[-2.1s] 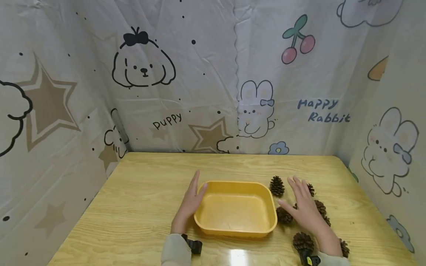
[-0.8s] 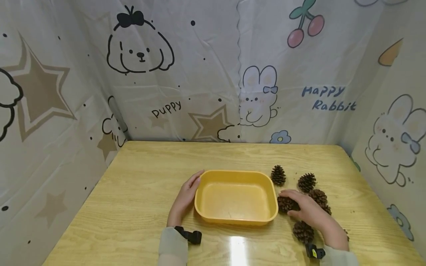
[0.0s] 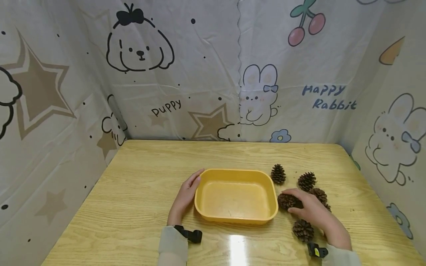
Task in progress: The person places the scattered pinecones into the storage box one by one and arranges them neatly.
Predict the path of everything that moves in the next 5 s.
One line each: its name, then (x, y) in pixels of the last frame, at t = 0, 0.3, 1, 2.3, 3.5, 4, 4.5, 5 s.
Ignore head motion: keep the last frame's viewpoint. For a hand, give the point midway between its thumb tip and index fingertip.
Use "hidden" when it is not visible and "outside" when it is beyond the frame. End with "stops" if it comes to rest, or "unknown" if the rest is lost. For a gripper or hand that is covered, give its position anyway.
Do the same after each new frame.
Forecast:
brown pinecone: (286, 201) (287, 198) (289, 193) (282, 187) (269, 184) (261, 184) (254, 184) (247, 184)
right hand: (282, 198) (284, 196) (286, 189) (282, 185) (269, 182) (261, 182) (254, 182) (246, 181)

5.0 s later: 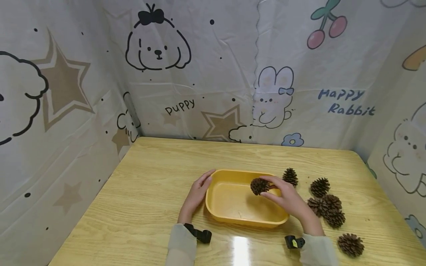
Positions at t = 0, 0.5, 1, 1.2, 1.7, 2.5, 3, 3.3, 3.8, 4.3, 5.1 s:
brown pinecone: (260, 186) (252, 185) (244, 184) (242, 184) (236, 185) (229, 185) (227, 188) stops
right hand: (258, 183) (251, 182) (244, 181) (241, 182) (235, 183) (228, 183) (226, 186) (224, 187) (223, 187) (224, 185) (237, 189)

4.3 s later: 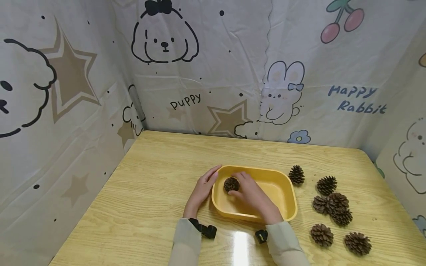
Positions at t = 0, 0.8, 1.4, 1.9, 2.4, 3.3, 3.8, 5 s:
brown pinecone: (322, 235) (322, 235) (322, 235) (322, 235) (322, 235) (322, 235) (324, 234) (319, 218)
right hand: (229, 182) (243, 185) (264, 189) (282, 195) (300, 204) (314, 223) (313, 226) (312, 212)

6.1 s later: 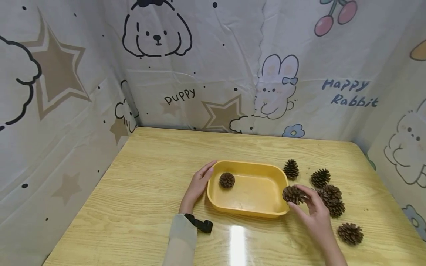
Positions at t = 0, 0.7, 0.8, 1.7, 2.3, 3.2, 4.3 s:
brown pinecone: (293, 195) (281, 189) (279, 188) (265, 179) (255, 178) (247, 179) (240, 182)
right hand: (290, 193) (278, 186) (276, 185) (262, 177) (252, 177) (242, 177) (235, 180)

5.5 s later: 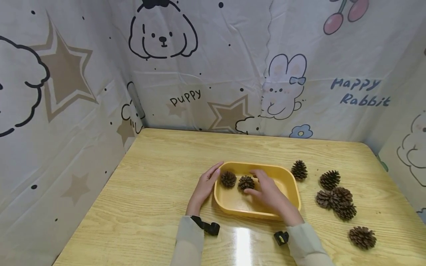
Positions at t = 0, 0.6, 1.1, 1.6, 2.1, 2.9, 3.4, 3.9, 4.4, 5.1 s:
brown pinecone: (362, 237) (362, 237) (362, 237) (362, 237) (362, 237) (362, 237) (362, 237) (364, 237) (363, 236) (358, 227)
right hand: (246, 179) (259, 179) (275, 180) (296, 185) (313, 192) (351, 210) (360, 223) (355, 226) (356, 226) (350, 219)

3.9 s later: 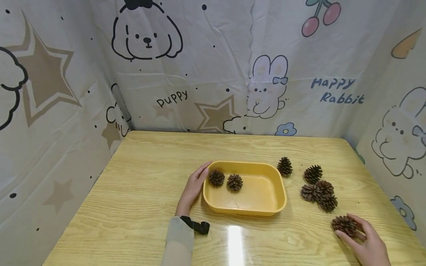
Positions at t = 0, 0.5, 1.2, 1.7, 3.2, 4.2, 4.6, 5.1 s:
brown pinecone: (344, 226) (344, 225) (338, 217) (327, 208) (290, 187) (266, 178) (262, 177) (256, 178)
right hand: (337, 217) (338, 217) (333, 210) (321, 202) (286, 184) (263, 177) (258, 176) (252, 177)

